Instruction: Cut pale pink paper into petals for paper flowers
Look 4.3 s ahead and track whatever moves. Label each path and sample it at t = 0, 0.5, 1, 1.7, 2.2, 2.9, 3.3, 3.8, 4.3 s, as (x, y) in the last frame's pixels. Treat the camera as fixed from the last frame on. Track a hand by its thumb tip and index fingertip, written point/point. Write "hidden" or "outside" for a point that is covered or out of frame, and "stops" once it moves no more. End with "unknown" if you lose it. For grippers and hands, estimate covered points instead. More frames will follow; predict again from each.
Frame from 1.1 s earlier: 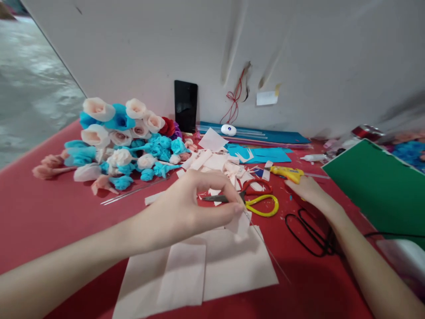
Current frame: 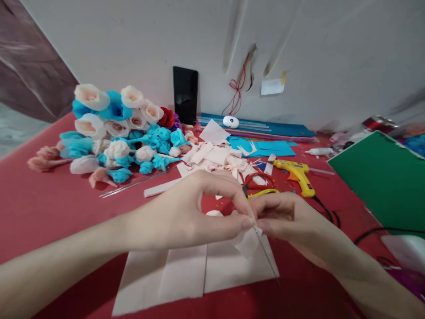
pale pink paper petal on a thin wire stem: (249, 240) (245, 239) (245, 240) (243, 238) (242, 234) (244, 206) (256, 200) (250, 202) (249, 201)
left hand: (252, 221)/(247, 232) (250, 221)/(244, 231) (246, 221)/(243, 233) (243, 220)/(237, 230) (241, 215)/(239, 228) (254, 201)/(255, 210) (263, 212)/(261, 208) (257, 212)/(259, 210) (256, 205)/(256, 209)
right hand: (250, 228)/(250, 228) (251, 235)/(255, 233) (249, 233)/(252, 233) (244, 229)/(248, 231) (251, 225)/(249, 233) (258, 211)/(256, 218) (268, 203)/(271, 211) (261, 206)/(266, 214) (259, 209)/(263, 216)

